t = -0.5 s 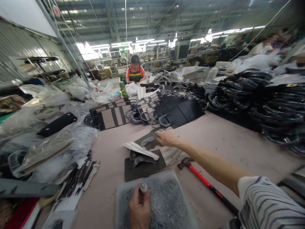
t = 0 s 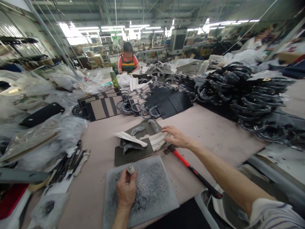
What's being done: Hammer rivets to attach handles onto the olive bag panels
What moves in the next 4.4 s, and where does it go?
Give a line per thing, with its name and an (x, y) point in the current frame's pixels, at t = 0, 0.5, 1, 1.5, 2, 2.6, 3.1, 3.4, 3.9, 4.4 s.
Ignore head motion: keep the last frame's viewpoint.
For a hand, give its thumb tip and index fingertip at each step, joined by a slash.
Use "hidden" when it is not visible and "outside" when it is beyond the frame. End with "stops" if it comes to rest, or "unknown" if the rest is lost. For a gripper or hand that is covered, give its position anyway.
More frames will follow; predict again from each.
metal rivet punch: (131, 170) (130, 173) (133, 167) (151, 163) (152, 164) (157, 165) (157, 167) (158, 167) (157, 167) (129, 157)
red and black claw hammer: (186, 163) (186, 163) (186, 163) (186, 163) (185, 164) (186, 155) (238, 142) (186, 167) (190, 167) (190, 167)
olive bag panel with handle: (157, 141) (163, 150) (166, 201) (168, 197) (168, 197) (168, 197) (168, 197) (168, 197) (169, 199) (164, 183)
left hand: (136, 172)/(132, 168) (135, 173)/(132, 169) (139, 169)/(135, 164) (157, 165)/(155, 162) (158, 166)/(157, 163) (160, 170)/(162, 167) (160, 170)/(162, 169) (160, 171)/(162, 169) (161, 171)/(162, 169) (140, 158)/(136, 155)
right hand: (164, 139)/(161, 133) (180, 140)/(179, 141) (177, 220)/(177, 224) (190, 191)/(190, 190) (192, 173)/(191, 171) (187, 165)/(189, 170) (210, 159)/(208, 164) (187, 174)/(191, 176) (174, 204)/(167, 201) (163, 180)/(162, 170)

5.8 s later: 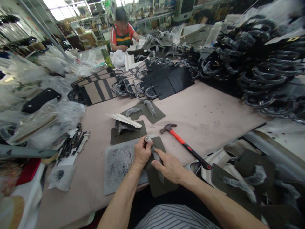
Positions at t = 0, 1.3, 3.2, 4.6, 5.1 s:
metal rivet punch: (147, 140) (150, 143) (127, 144) (121, 145) (141, 136)
red and black claw hammer: (181, 141) (223, 116) (153, 135) stops
olive bag panel with handle: (160, 167) (160, 169) (125, 49) hidden hidden
olive bag panel with handle: (126, 122) (126, 122) (126, 122) (142, 137) (158, 163)
left hand: (151, 143)/(150, 140) (152, 145)/(154, 143) (131, 144)/(130, 141) (126, 144)/(125, 142) (147, 137)/(144, 134)
right hand: (153, 161)/(153, 150) (190, 132)/(189, 137) (136, 56)/(145, 32) (148, 133)/(150, 141) (163, 159)/(167, 167)

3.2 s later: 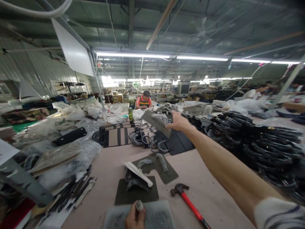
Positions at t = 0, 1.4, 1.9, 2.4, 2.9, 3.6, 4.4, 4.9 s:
metal rivet punch: (139, 206) (133, 206) (157, 197) (159, 199) (162, 201) (165, 206) (163, 204) (140, 184)
red and black claw hammer: (192, 206) (192, 206) (192, 206) (197, 201) (199, 212) (202, 218) (204, 223) (204, 223)
olive bag panel with handle: (138, 175) (160, 200) outside outside outside outside outside outside
left hand: (144, 207)/(142, 203) (139, 205)/(137, 203) (164, 201)/(161, 196) (165, 203)/(163, 198) (167, 207)/(167, 202) (167, 209)/(170, 206) (166, 209)/(168, 206) (150, 186)/(148, 183)
right hand: (164, 127)/(170, 116) (169, 195)/(170, 208) outside (195, 220)/(196, 213) (194, 220)/(197, 223) unknown

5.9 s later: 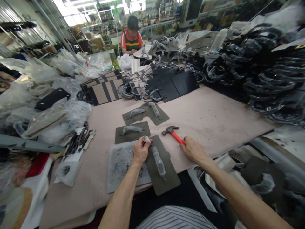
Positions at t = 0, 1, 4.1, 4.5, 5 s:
metal rivet punch: (145, 140) (150, 142) hidden (134, 145) (131, 145)
red and black claw hammer: (181, 142) (188, 123) (184, 143) stops
olive bag panel with handle: (161, 165) (161, 165) (134, 29) hidden hidden
olive bag panel with handle: (157, 113) (157, 113) (157, 113) (153, 113) (158, 127)
right hand: (181, 144)/(184, 143) (178, 136)/(175, 135) (148, 44)/(149, 54) (147, 111)/(150, 104) (153, 117)/(154, 109)

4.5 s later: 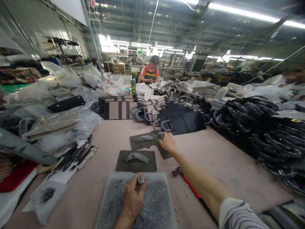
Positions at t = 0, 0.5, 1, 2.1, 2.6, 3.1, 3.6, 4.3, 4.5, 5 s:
metal rivet punch: (141, 180) (138, 179) (153, 173) (162, 178) (163, 183) (163, 183) (163, 183) (151, 170) (136, 160) (154, 176)
red and black claw hammer: (192, 188) (192, 188) (192, 188) (192, 188) (204, 206) (210, 179) (194, 188) (201, 198) stops
olive bag panel with handle: (164, 144) (173, 166) (170, 226) (173, 226) (173, 228) (173, 228) (173, 228) outside (163, 217) (173, 218)
left hand: (145, 183)/(143, 176) (143, 181)/(142, 176) (160, 178)/(157, 172) (166, 184)/(166, 181) (166, 187)/(168, 186) (165, 188)/(168, 187) (166, 188)/(168, 186) (159, 172)/(156, 171) (148, 164)/(144, 161) (161, 180)/(159, 176)
right hand: (160, 141)/(163, 135) (169, 153)/(170, 144) (165, 207)/(164, 195) (178, 202)/(175, 192) (198, 199)/(198, 204) (214, 192)/(215, 197) (195, 194)/(197, 198) (169, 218)/(166, 213) (179, 201)/(176, 196) (169, 204)/(173, 191)

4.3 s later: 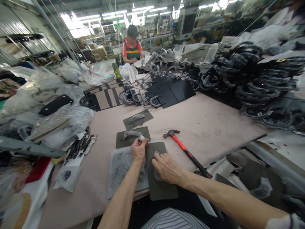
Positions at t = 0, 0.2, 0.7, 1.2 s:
metal rivet punch: (141, 139) (121, 133) (142, 142) (147, 140)
olive bag panel with handle: (161, 172) (152, 165) (161, 165) (162, 165)
left hand: (147, 138)/(146, 139) (131, 133)/(130, 132) (147, 143)/(146, 140) (152, 141)/(151, 139)
right hand: (158, 165)/(156, 164) (163, 153)/(161, 150) (157, 157)/(160, 148) (164, 149)/(162, 147)

